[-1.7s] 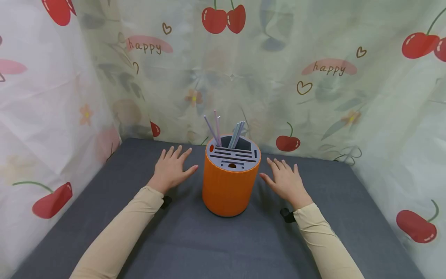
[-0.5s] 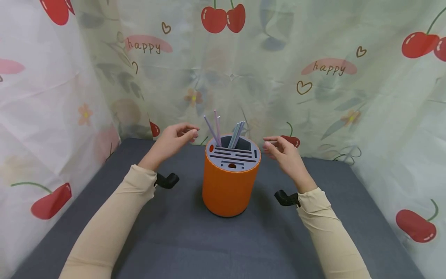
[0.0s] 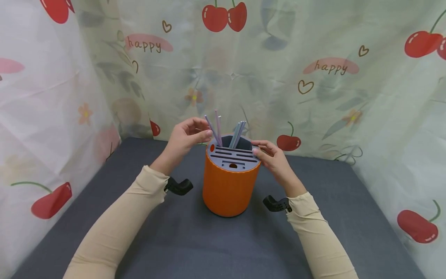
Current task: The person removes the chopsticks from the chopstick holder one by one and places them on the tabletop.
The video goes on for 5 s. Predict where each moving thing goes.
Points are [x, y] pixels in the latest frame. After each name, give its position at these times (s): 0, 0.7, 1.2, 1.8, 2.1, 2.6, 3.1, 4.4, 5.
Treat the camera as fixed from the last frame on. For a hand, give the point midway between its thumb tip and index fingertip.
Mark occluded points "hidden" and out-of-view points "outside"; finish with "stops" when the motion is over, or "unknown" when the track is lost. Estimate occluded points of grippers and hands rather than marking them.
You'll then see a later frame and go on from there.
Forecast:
purple chopstick: [213, 130] [214, 126] [179, 79] [186, 172] [188, 192] [189, 199] stops
pink chopstick: [219, 129] [219, 129] [219, 129] [219, 129] [219, 129] [219, 129] [219, 129] [217, 131] [213, 110]
left hand: [211, 131] [215, 126] [175, 61] [190, 147] [194, 167] [196, 176] [196, 176] [217, 133] [211, 104]

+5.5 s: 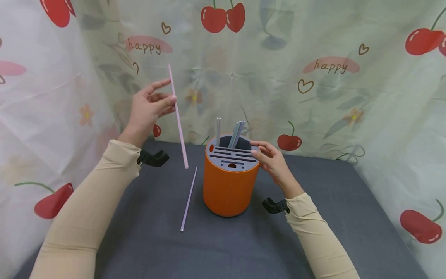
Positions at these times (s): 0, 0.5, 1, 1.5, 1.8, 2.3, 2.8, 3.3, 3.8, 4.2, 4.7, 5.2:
pink chopstick: [178, 116] [175, 188] [174, 197] stops
pale green chopstick: [217, 133] [217, 133] [217, 133] [217, 133] [217, 133] [217, 133] [217, 133] [217, 133] [196, 88] [172, 131] [162, 186] [161, 198]
left hand: [176, 91] [183, 163] [184, 175] [184, 176] [184, 175] [190, 141] [215, 129] [219, 135] [189, 69] [171, 101] [171, 157] [173, 172]

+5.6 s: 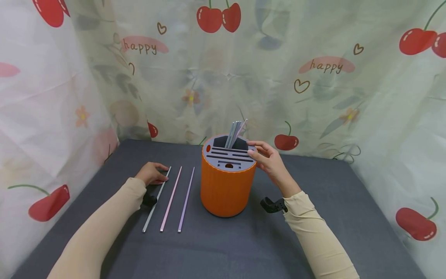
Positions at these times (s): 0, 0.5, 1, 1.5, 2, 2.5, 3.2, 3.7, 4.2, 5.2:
blue chopstick: [229, 135] [229, 135] [229, 135] [229, 135] [230, 134] [215, 107] [156, 154] [144, 198] [146, 200] [146, 202]
left hand: [171, 174] [171, 173] [175, 150] [220, 125] [230, 138] [215, 92] [162, 125] [159, 171] [160, 175] [163, 159]

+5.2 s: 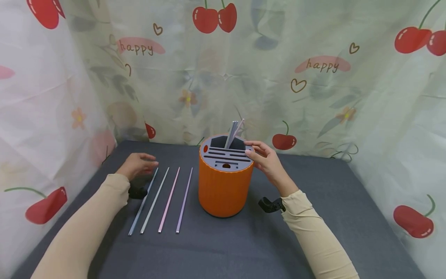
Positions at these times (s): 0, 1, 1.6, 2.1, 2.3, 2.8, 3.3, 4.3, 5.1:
pale green chopstick: [229, 135] [229, 134] [219, 116] [167, 139] [154, 144] [148, 193] [150, 199] [148, 203] [148, 203]
left hand: [160, 160] [230, 136] [220, 111] unknown

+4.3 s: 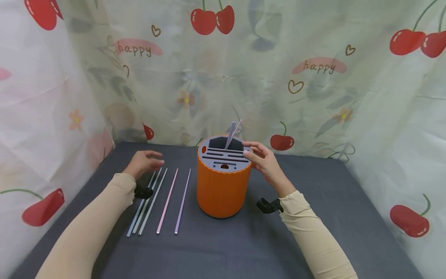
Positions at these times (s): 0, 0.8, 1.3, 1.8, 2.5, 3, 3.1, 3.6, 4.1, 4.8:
purple chopstick: [230, 135] [230, 135] [221, 126] [163, 112] [173, 198] [174, 203] stops
left hand: [168, 153] [231, 135] [223, 117] [158, 79] [182, 168] [185, 175] stops

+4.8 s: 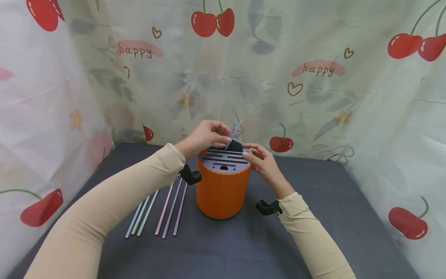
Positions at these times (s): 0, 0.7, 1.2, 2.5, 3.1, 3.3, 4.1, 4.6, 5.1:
blue chopstick: [231, 136] [183, 88] hidden [134, 205] stops
pink chopstick: [234, 134] [234, 134] [234, 134] [234, 134] [234, 134] [234, 134] [233, 135] [225, 130] [167, 100]
left hand: [231, 137] [177, 66] unknown

